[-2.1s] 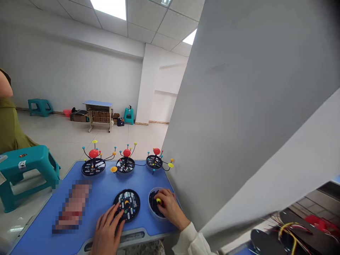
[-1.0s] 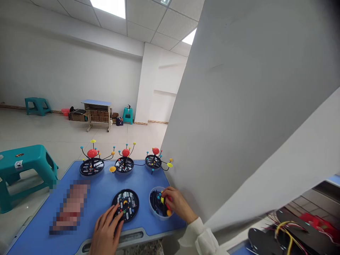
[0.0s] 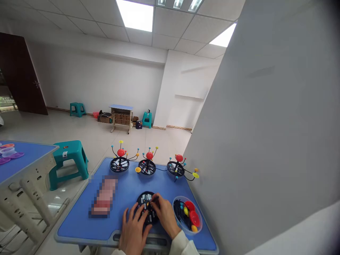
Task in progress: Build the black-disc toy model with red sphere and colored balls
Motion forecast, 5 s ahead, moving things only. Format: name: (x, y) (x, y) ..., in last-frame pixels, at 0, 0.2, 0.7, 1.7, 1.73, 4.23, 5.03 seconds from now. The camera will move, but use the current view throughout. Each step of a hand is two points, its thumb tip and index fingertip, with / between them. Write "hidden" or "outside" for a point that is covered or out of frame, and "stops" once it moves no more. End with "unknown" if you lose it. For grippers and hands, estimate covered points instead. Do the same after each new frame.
black curved rod: hidden hidden hidden hidden hidden (208, 221) (195, 242)
black straight connector arm: hidden hidden hidden hidden hidden (165, 223) (164, 233)
left hand: (173, 220)/(175, 209) (172, 220)/(175, 208) (172, 220)/(176, 209) (169, 218)/(170, 211) (169, 218)/(170, 211) (194, 232)/(187, 231) (195, 245)/(189, 243)
right hand: (178, 200)/(176, 200) (178, 199)/(175, 200) (177, 202)/(174, 202) (207, 205)/(205, 206) (204, 205)/(203, 205) (224, 232)/(221, 228) (211, 249)/(207, 244)

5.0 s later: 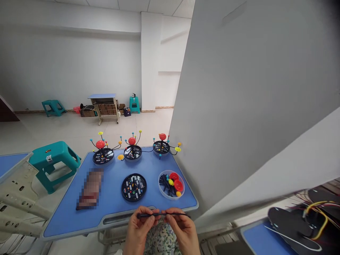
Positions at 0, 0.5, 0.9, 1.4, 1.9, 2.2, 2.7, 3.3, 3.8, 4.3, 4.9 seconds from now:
black curved rod: (176, 214) (176, 219) (173, 218) (150, 195) (154, 173) (152, 168) (151, 167) (146, 168) stops
black straight connector arm: (147, 215) (142, 219) (142, 221) (132, 203) (134, 181) (136, 178) (134, 177) (135, 180) (137, 182) stops
left hand: (179, 215)/(176, 214) (179, 213)/(177, 214) (180, 214)/(178, 215) (159, 198)/(159, 193) (159, 175)/(162, 174) (161, 177)/(162, 176) (160, 176)/(162, 177) (159, 183)/(161, 185) (165, 199)/(167, 194) (185, 182)/(188, 180) (185, 184)/(187, 179)
right hand: (193, 214)/(191, 211) (189, 213)/(189, 214) (188, 215)/(190, 222) (177, 187)/(176, 190) (175, 167)/(176, 169) (172, 166)/(172, 168) (166, 178)/(162, 174) (166, 185)/(159, 182) (194, 183)/(193, 183) (199, 183)/(197, 184) (193, 182)/(193, 184)

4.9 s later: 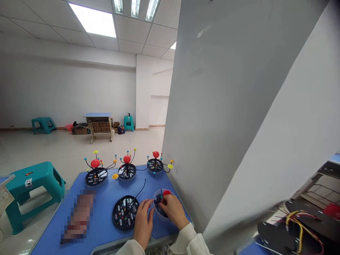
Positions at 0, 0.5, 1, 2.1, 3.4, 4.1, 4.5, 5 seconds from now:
black curved rod: (161, 195) (175, 201) (153, 228) (160, 223) (123, 184) (123, 178) (122, 178) (127, 184)
black straight connector arm: hidden (144, 220) (130, 231) (131, 233) (121, 198) (122, 194) (121, 195) (124, 201)
left hand: (179, 205)/(181, 200) (167, 212)/(171, 214) (157, 226)/(152, 224) (164, 231)/(160, 238) (155, 197)/(154, 198) (154, 199)/(154, 203) (153, 199)/(154, 201) (152, 205)/(152, 208)
right hand: (188, 202)/(187, 205) (193, 205)/(185, 205) (180, 229)/(179, 226) (179, 228)/(179, 230) (164, 203)/(152, 193) (161, 205)/(149, 195) (160, 204)/(149, 196) (164, 210)/(153, 200)

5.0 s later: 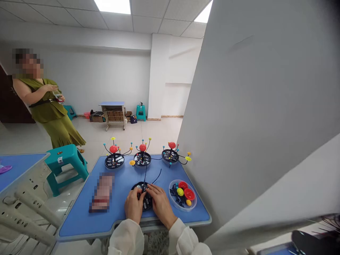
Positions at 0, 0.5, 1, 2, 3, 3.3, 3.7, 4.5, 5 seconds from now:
black curved rod: hidden hidden hidden (187, 205) (188, 209) (185, 216) (187, 217) (185, 224) (188, 228)
black straight connector arm: hidden hidden hidden hidden hidden (164, 218) (167, 220) (166, 229) (166, 234)
left hand: (168, 189)/(168, 192) (169, 192)/(168, 193) (168, 194)/(165, 188) (196, 215)/(199, 219) unknown
right hand: (179, 196)/(169, 185) (191, 192)/(185, 186) (208, 191)/(206, 189) (209, 195)/(211, 201) (219, 210)/(215, 204) (217, 217)/(214, 215) (216, 219)/(214, 217) (211, 223)/(210, 220) (210, 225)/(208, 227)

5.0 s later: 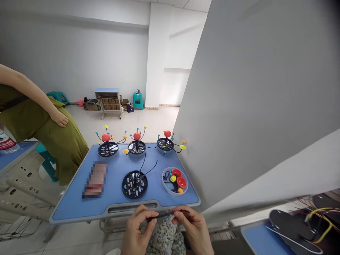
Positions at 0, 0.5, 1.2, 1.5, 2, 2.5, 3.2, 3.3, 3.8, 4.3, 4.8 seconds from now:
black curved rod: (180, 211) (176, 211) (151, 174) (138, 157) (130, 160) (129, 160) (127, 162) (127, 162) (127, 165) stops
black straight connector arm: (158, 216) (156, 216) (140, 177) (138, 169) (135, 171) (135, 170) (134, 172) (134, 171) (134, 173) stops
left hand: (182, 214)/(184, 216) (178, 213)/(180, 214) (160, 180)/(162, 176) (163, 174)/(164, 171) (161, 175)/(162, 174) (161, 177)/(162, 174) (161, 178)/(162, 171) (162, 178)/(162, 170) (162, 183)/(163, 175) (173, 196)/(175, 190) (182, 197)/(189, 190)
right hand: (200, 208)/(198, 210) (192, 207)/(191, 209) (176, 169)/(176, 161) (169, 174)/(163, 168) (168, 177)/(158, 171) (163, 174)/(160, 174) (164, 174)/(161, 175) (164, 174)/(161, 175) (164, 179)/(161, 177) (212, 178)/(205, 176) (206, 172)/(203, 175)

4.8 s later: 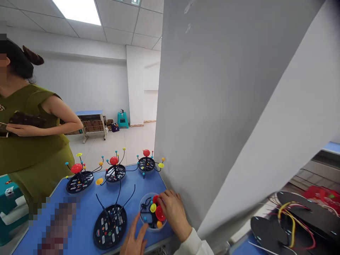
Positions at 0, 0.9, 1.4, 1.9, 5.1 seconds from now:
black straight connector arm: hidden (146, 213) (128, 238) (121, 246) (110, 254)
left hand: (164, 235)/(172, 222) (164, 229)/(167, 221) (156, 236)/(165, 236) (148, 242)/(152, 238) (138, 244)/(144, 244)
right hand: (187, 195)/(184, 200) (179, 213)/(176, 215) (174, 205)/(172, 210) (177, 203)/(173, 205) (171, 204)/(174, 201)

